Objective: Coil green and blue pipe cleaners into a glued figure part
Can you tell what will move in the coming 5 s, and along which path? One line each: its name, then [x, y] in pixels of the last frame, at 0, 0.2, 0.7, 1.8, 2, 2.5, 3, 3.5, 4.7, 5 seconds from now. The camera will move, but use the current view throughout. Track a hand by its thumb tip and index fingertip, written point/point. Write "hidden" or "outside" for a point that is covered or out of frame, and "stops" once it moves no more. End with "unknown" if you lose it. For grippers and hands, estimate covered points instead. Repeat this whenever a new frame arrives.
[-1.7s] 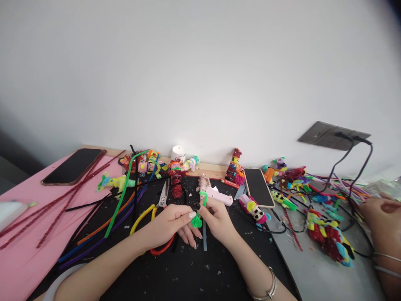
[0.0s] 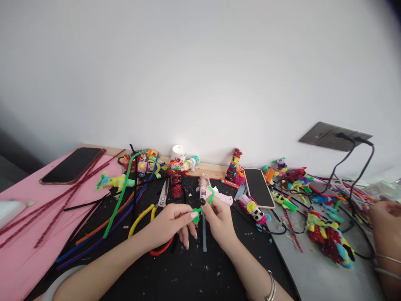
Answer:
short green pipe cleaner with coiled end: [198, 213] [199, 210] [199, 207] [203, 203] [202, 202] [196, 203] [194, 205] [197, 202] [194, 207] [195, 208]
left hand: [199, 215]/[193, 228] [198, 212]/[196, 225] [198, 212]/[198, 219] [193, 203]/[192, 209] [190, 199]/[191, 199] [192, 201]/[192, 202] [195, 206]/[195, 205] [194, 204]/[194, 201] stops
right hand: [203, 202]/[205, 214] [205, 198]/[207, 210] [204, 199]/[207, 210] [213, 195]/[209, 200] [218, 195]/[211, 201] [207, 199]/[211, 214] [202, 203]/[206, 215] [206, 203]/[203, 210] stops

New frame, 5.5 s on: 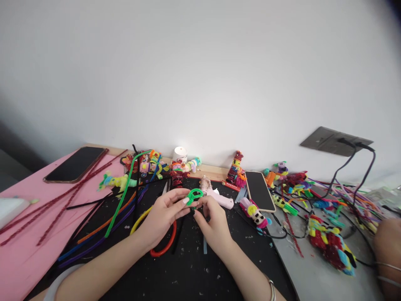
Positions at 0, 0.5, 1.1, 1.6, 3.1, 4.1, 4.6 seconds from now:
short green pipe cleaner with coiled end: [194, 196] [191, 199] [190, 206] [190, 202] [196, 212] [199, 222] [197, 216]
left hand: [190, 198]/[191, 192] [190, 200]/[194, 192] [197, 214]/[198, 207] [193, 203]/[187, 198] [195, 206]/[195, 203] [200, 214]/[194, 226] [198, 210]/[190, 221]
right hand: [196, 211]/[195, 207] [200, 207]/[197, 217] [201, 208]/[208, 221] [206, 204]/[213, 216] [200, 206]/[207, 219] [197, 207]/[206, 221] [199, 207]/[201, 221]

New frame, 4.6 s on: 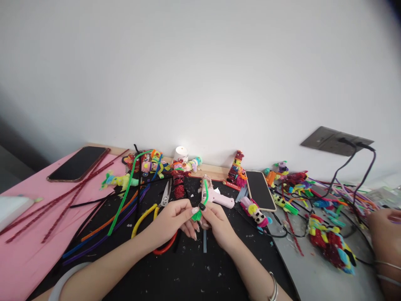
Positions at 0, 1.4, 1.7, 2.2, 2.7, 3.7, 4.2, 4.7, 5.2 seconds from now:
left hand: [200, 209]/[192, 220] [201, 215]/[198, 219] [201, 213]/[195, 218] [199, 210]/[194, 215] [201, 214]/[195, 219] [198, 213]/[195, 213] [199, 218]/[197, 220] [197, 214]/[192, 219] [199, 211]/[196, 221]

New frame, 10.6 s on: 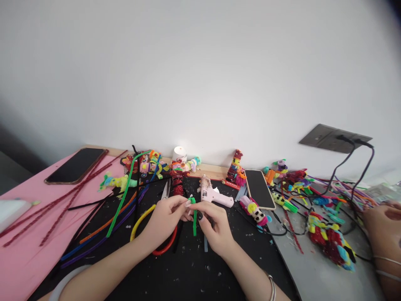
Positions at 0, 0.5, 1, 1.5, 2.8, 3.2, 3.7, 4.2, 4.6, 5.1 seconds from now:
short green pipe cleaner with coiled end: [194, 211] [191, 202] [193, 203] [196, 210] [203, 199] [201, 200] [206, 207] [207, 207] [208, 211] [206, 216]
left hand: [192, 202]/[192, 212] [189, 198]/[192, 201] [189, 200]/[192, 200] [188, 199]/[191, 199] [191, 200]/[194, 198] [190, 199]/[192, 193] [193, 206]/[196, 201] [191, 205]/[197, 199] [189, 210]/[198, 203] [190, 210]/[200, 203]
right hand: [199, 214]/[188, 211] [195, 212]/[196, 213] [193, 210]/[196, 214] [199, 207]/[195, 205] [206, 201]/[203, 198] [208, 196]/[204, 200] [198, 207]/[199, 208] [199, 206]/[198, 210] [198, 210]/[197, 215] [198, 212]/[196, 221]

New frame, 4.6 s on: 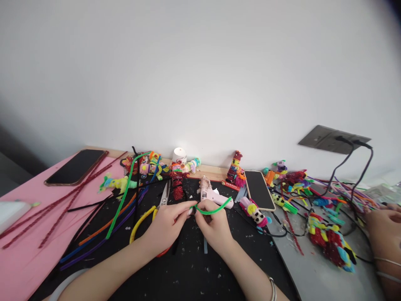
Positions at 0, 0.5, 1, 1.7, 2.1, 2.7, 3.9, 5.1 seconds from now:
short green pipe cleaner with coiled end: [207, 212] [206, 218] [205, 214] [205, 209] [207, 209] [203, 206] [202, 203] [200, 218]
left hand: [189, 211]/[198, 204] [189, 212]/[199, 204] [189, 210]/[197, 204] [194, 215]/[201, 207] [197, 213]/[202, 209] [197, 218]/[201, 214] [194, 207]/[196, 203] [190, 212]/[195, 212]
right hand: [198, 211]/[196, 217] [197, 214]/[196, 222] [198, 212]/[194, 216] [198, 210]/[196, 213] [199, 207]/[197, 211] [211, 199]/[212, 206] [204, 207]/[200, 201] [195, 214]/[191, 218]

